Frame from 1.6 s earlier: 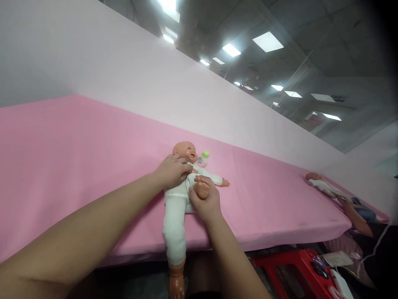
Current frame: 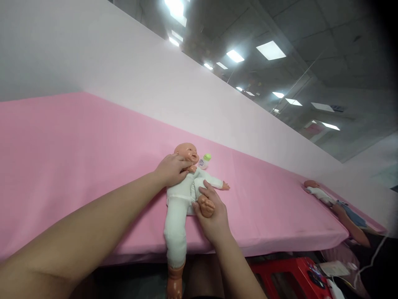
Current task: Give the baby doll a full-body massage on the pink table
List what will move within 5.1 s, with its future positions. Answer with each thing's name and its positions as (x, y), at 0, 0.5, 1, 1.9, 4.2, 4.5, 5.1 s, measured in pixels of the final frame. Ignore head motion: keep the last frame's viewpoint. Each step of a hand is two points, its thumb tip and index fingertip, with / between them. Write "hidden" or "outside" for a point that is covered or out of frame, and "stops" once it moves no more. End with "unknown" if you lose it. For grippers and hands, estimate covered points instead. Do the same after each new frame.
baby doll in white bodysuit: (185, 188) (184, 185) (186, 186) (189, 185) (180, 171) (185, 171) (182, 170)
left hand: (189, 170)/(194, 167) (171, 147)/(170, 147) (150, 147)/(145, 138) (187, 169)/(185, 168) unknown
right hand: (196, 204)/(199, 189) (200, 210)/(204, 198) (197, 269)/(202, 243) (209, 187)/(202, 186) (194, 167)/(201, 161) (194, 171)/(195, 169) (199, 168)/(196, 172)

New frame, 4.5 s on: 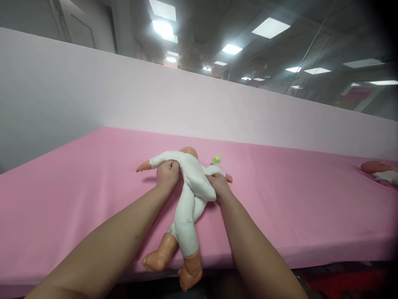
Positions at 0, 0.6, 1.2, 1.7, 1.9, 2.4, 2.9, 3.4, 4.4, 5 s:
baby doll in white bodysuit: (193, 179) (190, 178) (184, 174) (187, 173) (187, 173) (187, 174) (187, 174) (187, 177) (191, 179) (191, 184)
left hand: (176, 164)/(178, 171) (174, 159)/(171, 163) (173, 167)/(177, 164) (186, 192)/(186, 163) (181, 196)/(184, 163) (176, 194)/(184, 165) (183, 170)/(180, 171) (182, 171)/(177, 175) (188, 182)/(182, 189) (189, 184)/(183, 190)
right hand: (202, 176)/(204, 174) (207, 172)/(206, 176) (181, 189)/(193, 169) (184, 195)/(195, 170) (186, 199)/(194, 171) (198, 199)/(195, 172) (198, 180)/(197, 180) (196, 180)/(199, 186) (195, 185)/(199, 190) (194, 188)/(202, 193)

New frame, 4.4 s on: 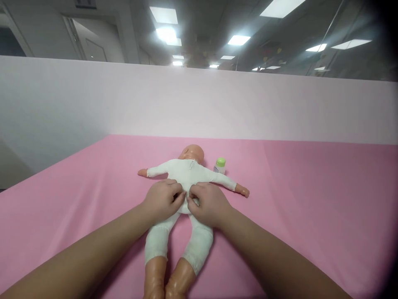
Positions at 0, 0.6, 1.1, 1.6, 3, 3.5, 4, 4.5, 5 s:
baby doll in white bodysuit: (187, 189) (186, 195) (185, 195) (185, 196) (188, 199) (186, 200) (188, 197) (187, 193) (188, 192)
left hand: (183, 193)/(176, 201) (184, 195)/(178, 203) (183, 194)/(183, 197) (182, 190)/(184, 183) (186, 191)/(188, 182) (185, 190)/(186, 180) (186, 188)/(187, 173) (173, 173)/(170, 177) (183, 181)/(178, 180)
right hand: (191, 197)/(196, 203) (191, 200)/(199, 206) (188, 198)/(195, 202) (189, 196)/(194, 185) (192, 188)/(191, 184) (191, 187)/(189, 181) (194, 184)/(193, 175) (200, 181)/(203, 170) (195, 182)/(199, 169)

